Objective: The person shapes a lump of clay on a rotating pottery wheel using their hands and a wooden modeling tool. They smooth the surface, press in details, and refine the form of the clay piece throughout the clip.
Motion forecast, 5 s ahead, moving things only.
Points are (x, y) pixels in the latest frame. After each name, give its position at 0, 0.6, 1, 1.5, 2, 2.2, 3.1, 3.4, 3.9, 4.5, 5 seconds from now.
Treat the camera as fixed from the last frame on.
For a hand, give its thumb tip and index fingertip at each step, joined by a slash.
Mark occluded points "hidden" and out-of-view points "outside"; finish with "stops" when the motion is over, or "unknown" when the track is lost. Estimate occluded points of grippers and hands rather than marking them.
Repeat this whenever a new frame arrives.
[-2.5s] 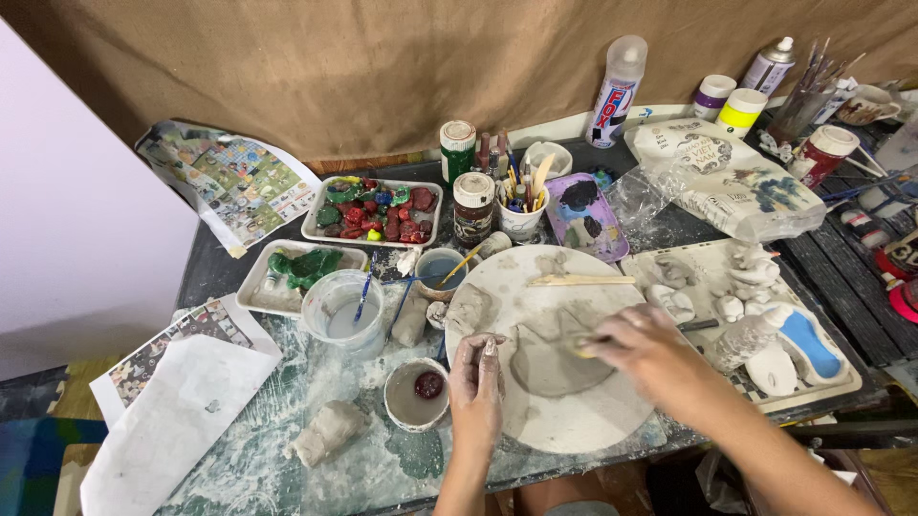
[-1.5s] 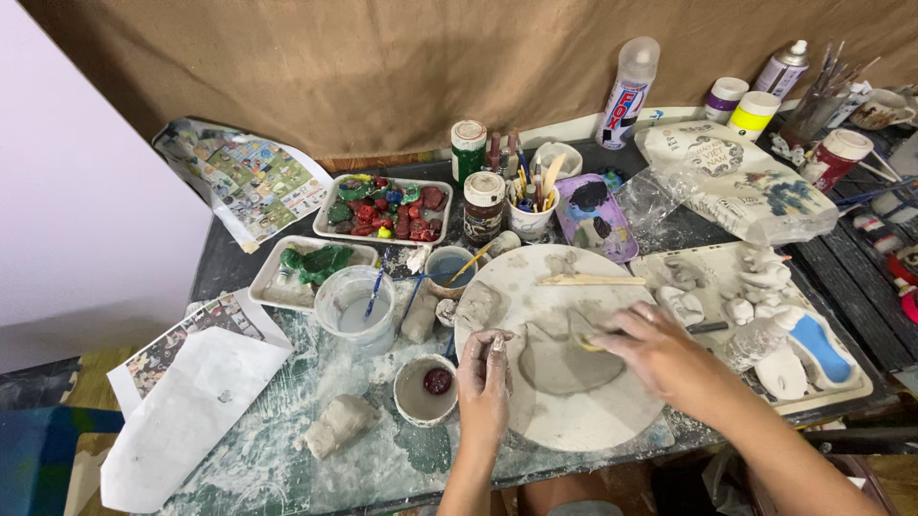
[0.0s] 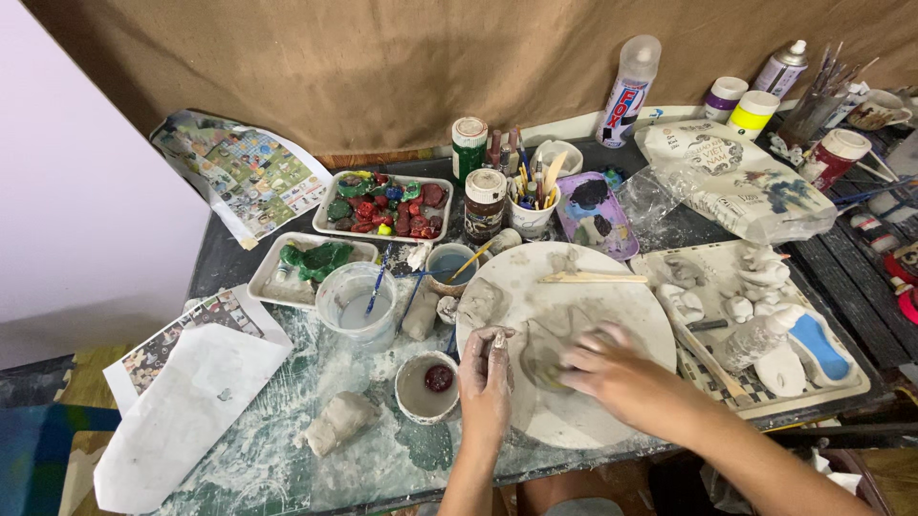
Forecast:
yellow smoothing rib: (549, 373) (608, 362) (605, 368) (607, 350) (584, 347) (593, 362) (616, 348) (596, 345) (597, 337) (595, 367) (601, 327)
right hand: (590, 387)/(556, 376) (645, 364)/(592, 355) (634, 372)/(600, 366) (657, 361)/(596, 348) (622, 363)/(564, 345) (616, 372)/(585, 360) (649, 360)/(587, 340) (614, 365)/(592, 341) (658, 351)/(579, 328) (622, 378)/(586, 367) (638, 342)/(591, 323)

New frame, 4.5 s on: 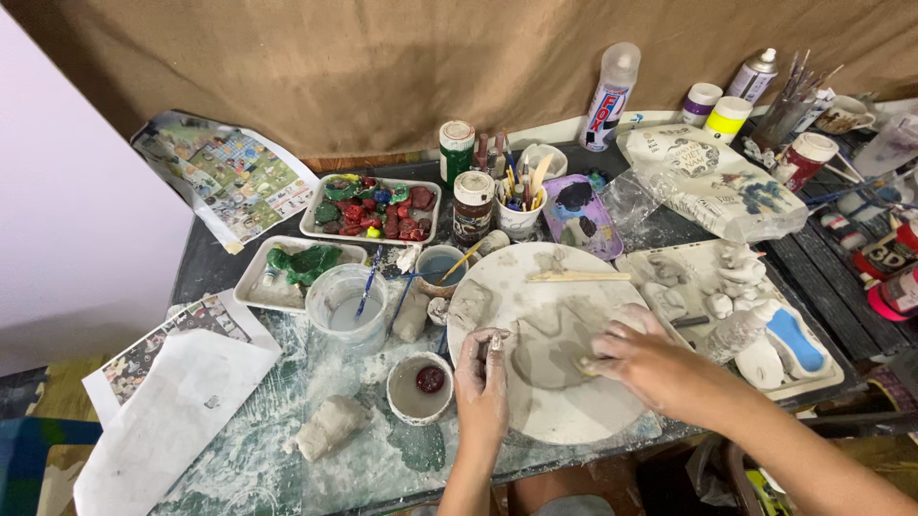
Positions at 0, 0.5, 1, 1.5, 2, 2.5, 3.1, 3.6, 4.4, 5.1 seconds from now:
yellow smoothing rib: (588, 365) (593, 326) (583, 317) (596, 344) (583, 315) (603, 332) (601, 325) (595, 331) (576, 350) (568, 351)
right hand: (614, 375)/(579, 366) (629, 339)/(583, 322) (612, 335)/(578, 323) (641, 355)/(592, 349) (616, 329)/(572, 312) (637, 336)/(581, 330) (650, 341)/(593, 331) (647, 347)/(591, 328) (601, 368)/(568, 356) (581, 366)/(558, 342)

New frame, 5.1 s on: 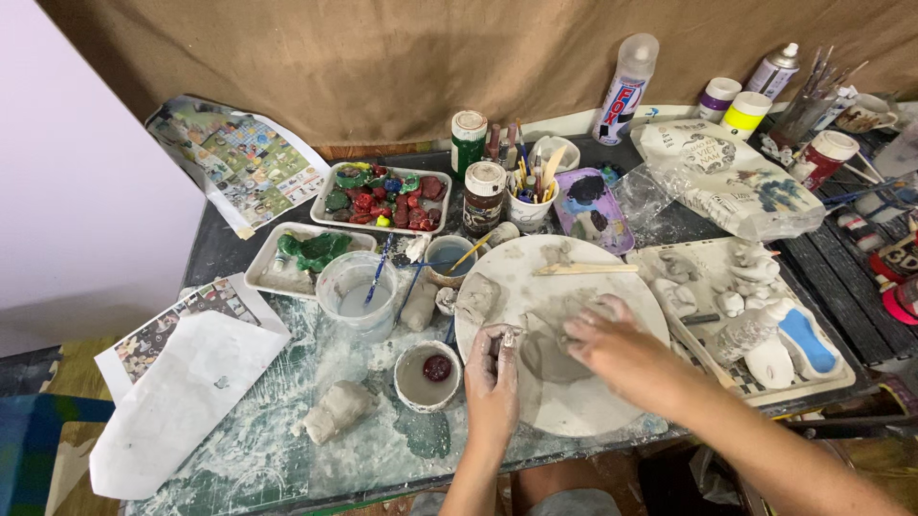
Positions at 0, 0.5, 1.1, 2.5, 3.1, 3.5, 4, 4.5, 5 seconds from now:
yellow smoothing rib: (571, 344) (548, 353) (584, 358) (600, 333) (576, 339) (596, 328) (565, 334) (550, 347) (556, 353)
right hand: (584, 359)/(561, 335) (573, 371)/(561, 363) (607, 375)/(573, 367) (616, 350)/(592, 337) (619, 357)/(570, 345) (612, 341)/(582, 332) (584, 346)/(574, 341) (574, 365)/(559, 352) (583, 371)/(566, 358)

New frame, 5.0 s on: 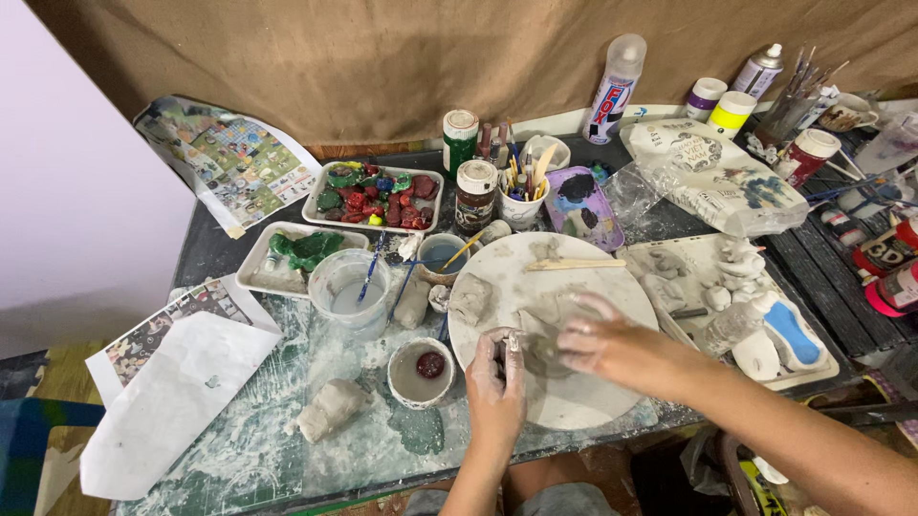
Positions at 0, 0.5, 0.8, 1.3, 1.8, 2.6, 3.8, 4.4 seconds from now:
yellow smoothing rib: (548, 351) (539, 350) (620, 309) (597, 328) (643, 295) (651, 289) stops
left hand: (515, 347)/(514, 337) (512, 349)/(511, 339) (513, 350)/(512, 339) (517, 350)/(516, 341) (499, 338)/(511, 333) (530, 346)/(567, 314) (514, 353)/(546, 315) (546, 418)/(553, 319)
right hand: (574, 369)/(558, 356) (581, 370)/(556, 372) (672, 335)/(622, 314) (627, 336)/(580, 327) (650, 298)/(630, 278) (552, 400)/(554, 368) (558, 376)/(570, 294) (556, 437)/(538, 337)

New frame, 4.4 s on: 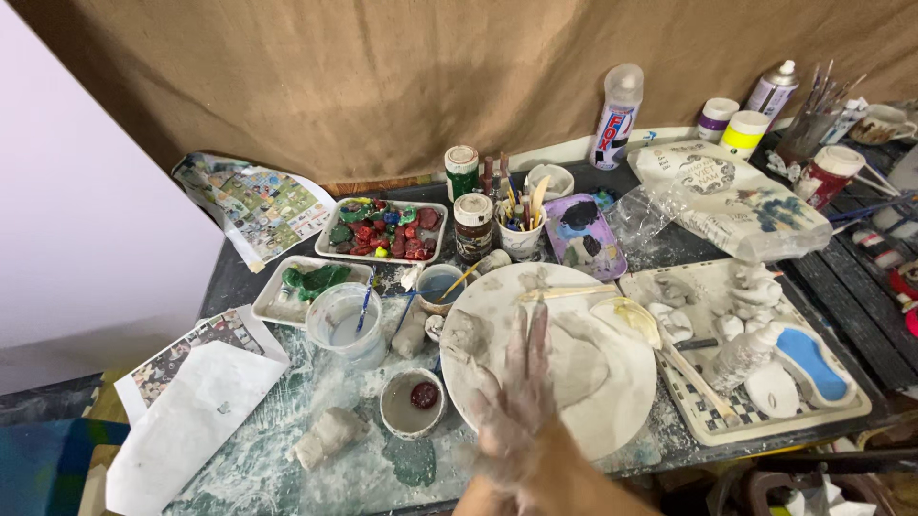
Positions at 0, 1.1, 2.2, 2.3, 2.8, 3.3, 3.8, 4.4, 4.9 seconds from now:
flat gray clay slab: (574, 364) (574, 364) (574, 364) (574, 364) (574, 364) (574, 364) (574, 364) (565, 369) (556, 372)
left hand: (500, 455)/(511, 355) (536, 380)/(548, 348) (526, 377)/(575, 357) (496, 372)/(557, 350) (495, 385)/(527, 326) (465, 405)/(488, 348) (517, 399)/(548, 365) (526, 421)/(531, 375) (487, 401)/(488, 361)
right hand: (515, 476)/(497, 373) (555, 515)/(515, 404) (535, 494)/(515, 383) (544, 446)/(549, 350) (533, 428)/(544, 344) (524, 505)/(506, 405) (545, 445)/(538, 383) (635, 453)/(636, 426) (603, 422)/(598, 393)

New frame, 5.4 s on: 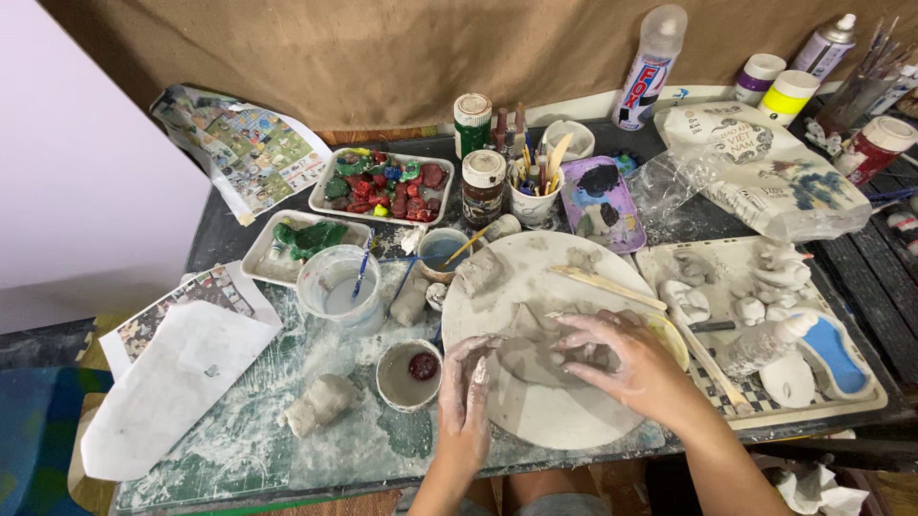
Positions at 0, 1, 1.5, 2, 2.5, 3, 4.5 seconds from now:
left hand: (479, 372)/(483, 342) (534, 414)/(529, 357) (517, 407)/(505, 351) (515, 410)/(501, 349) (528, 390)/(523, 330) (526, 415)/(541, 340) (522, 400)/(507, 335)
right hand: (570, 372)/(560, 317) (567, 369)/(547, 307) (585, 405)/(566, 350) (592, 409)/(573, 341) (588, 390)/(581, 325) (592, 395)/(560, 340) (600, 381)/(588, 316)

